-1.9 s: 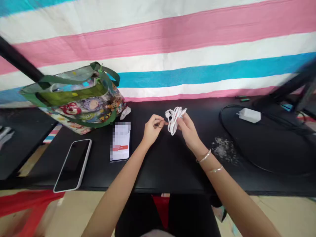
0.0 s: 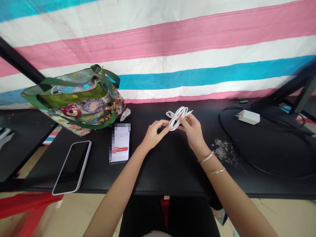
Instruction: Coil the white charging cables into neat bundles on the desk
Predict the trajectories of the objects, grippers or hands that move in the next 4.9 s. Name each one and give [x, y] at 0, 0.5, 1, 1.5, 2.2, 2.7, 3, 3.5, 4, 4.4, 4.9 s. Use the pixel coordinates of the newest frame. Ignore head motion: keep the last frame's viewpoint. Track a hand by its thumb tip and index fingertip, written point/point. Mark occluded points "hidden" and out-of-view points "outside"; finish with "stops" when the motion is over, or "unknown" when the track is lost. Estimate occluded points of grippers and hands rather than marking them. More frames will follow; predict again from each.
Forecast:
white charging cable: [178, 118] [171, 120] [163, 116] [164, 116] [164, 115] [161, 114] [160, 115] [162, 116] [165, 117] [169, 119] [166, 118]
left hand: [170, 128]/[172, 126] [166, 124]/[168, 126] [158, 119]/[161, 121] [160, 119]/[162, 121] [159, 119]/[162, 121] [156, 118]/[159, 120] [156, 118]/[158, 120] [155, 120]/[159, 121] [157, 122]/[161, 120] [159, 123]/[163, 122] [157, 121]/[161, 119]
right hand: [176, 116]/[177, 116] [170, 120]/[173, 119] [161, 133]/[162, 129] [162, 132]/[162, 130] [163, 132]/[163, 130] [165, 129]/[163, 127] [167, 127]/[164, 125] [169, 125]/[166, 125] [171, 126]/[169, 124] [173, 127]/[172, 123] [168, 129]/[166, 123]

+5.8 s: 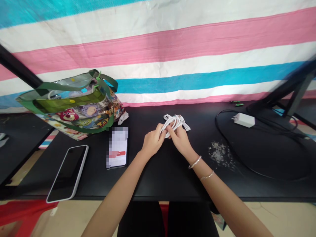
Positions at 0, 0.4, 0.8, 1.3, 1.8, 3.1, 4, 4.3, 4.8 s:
white charging cable: [171, 125] [172, 127] [173, 130] [172, 129] [173, 131] [166, 124] [168, 126] [169, 128] [173, 131]
left hand: [163, 131]/[166, 130] [162, 133]/[167, 128] [163, 134]/[170, 128] [163, 132]/[169, 129] [167, 134]/[171, 127] [156, 124]/[160, 124] [159, 127]/[162, 126] [162, 128]/[166, 127] [169, 134]/[171, 131]
right hand: [166, 126]/[168, 129] [170, 126]/[174, 119] [174, 125]/[174, 121] [172, 123]/[175, 121] [173, 126]/[172, 124] [161, 129]/[168, 128] [163, 126]/[175, 122] [166, 124]/[170, 120] [176, 118]/[175, 123]

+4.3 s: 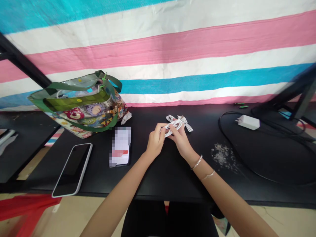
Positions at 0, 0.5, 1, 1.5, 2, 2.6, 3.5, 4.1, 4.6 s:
white charging cable: [171, 128] [175, 131] [192, 130] [189, 132] [179, 137] [177, 135] [179, 135] [179, 139] [183, 137]
black twist tie: hidden hidden hidden hidden [169, 130] [168, 128] [162, 128] [168, 129] [163, 129]
left hand: [164, 128]/[168, 127] [171, 134]/[173, 132] [167, 134]/[169, 133] [165, 134]/[166, 136] [167, 130]/[169, 132] [165, 129]/[167, 130] [162, 127]/[164, 128] [166, 128]/[169, 129] [163, 128]/[165, 131]
right hand: [169, 124]/[173, 120] [179, 119]/[178, 123] [195, 118]/[199, 120] [189, 118]/[193, 122] [171, 125]/[172, 125] [168, 128]/[170, 129] [169, 128]/[170, 129] [168, 130]/[170, 131] [172, 127]/[175, 127]

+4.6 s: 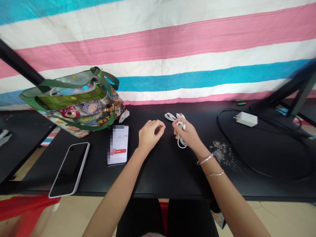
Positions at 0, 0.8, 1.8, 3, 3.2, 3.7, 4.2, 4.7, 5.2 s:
white charging cable: [181, 134] [177, 133] [180, 130] [180, 132] [178, 131] [179, 131] [183, 129] [185, 128] [188, 127]
left hand: [162, 126]/[163, 129] [169, 134]/[168, 138] [177, 135]/[176, 135] [173, 134]/[176, 135] [170, 131]/[174, 134] [171, 131]/[176, 133] [171, 132]/[177, 134] [171, 139]/[180, 141] [173, 136]/[174, 138]
right hand: [170, 124]/[173, 125] [173, 118]/[174, 122] [183, 115]/[181, 119] [185, 113]/[182, 124] [185, 114]/[180, 124] [184, 114]/[182, 127] [191, 110]/[191, 123] [194, 109]/[195, 122] [199, 108]/[198, 121]

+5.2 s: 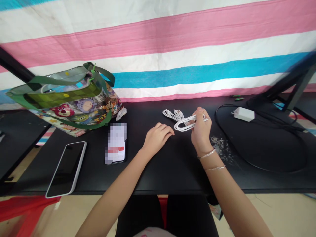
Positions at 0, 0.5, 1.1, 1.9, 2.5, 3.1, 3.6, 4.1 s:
white charging cable: [185, 123] [187, 123] [187, 122] [180, 126] [176, 129] stops
left hand: [171, 133]/[172, 135] [170, 131]/[174, 136] [170, 131]/[174, 138] [164, 129]/[170, 131] [167, 131]/[167, 130] [173, 129]/[166, 127] [172, 126]/[166, 126] [173, 130]/[169, 126]
right hand: [197, 104]/[196, 117] [198, 103]/[197, 116] [200, 102]/[198, 115] [188, 107]/[186, 118] [181, 109]/[182, 121] [178, 111]/[180, 123] [181, 111]/[182, 122] [181, 110]/[184, 122]

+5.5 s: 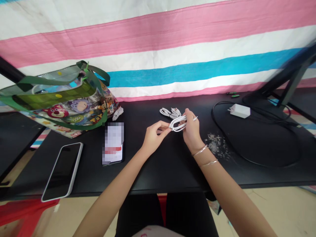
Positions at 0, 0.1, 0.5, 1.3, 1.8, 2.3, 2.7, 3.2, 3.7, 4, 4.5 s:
left hand: [170, 129]/[172, 129] [170, 129]/[171, 128] [173, 130]/[174, 129] [179, 132]/[177, 134] [180, 130]/[175, 137] [182, 133]/[177, 139] [181, 133]/[180, 140] [178, 127]/[175, 137] [177, 128]/[175, 136] [177, 129]/[176, 137] [176, 135]/[175, 133]
right hand: [185, 105]/[185, 117] [184, 105]/[185, 117] [183, 105]/[184, 118] [180, 105]/[182, 119] [178, 106]/[182, 120] unknown

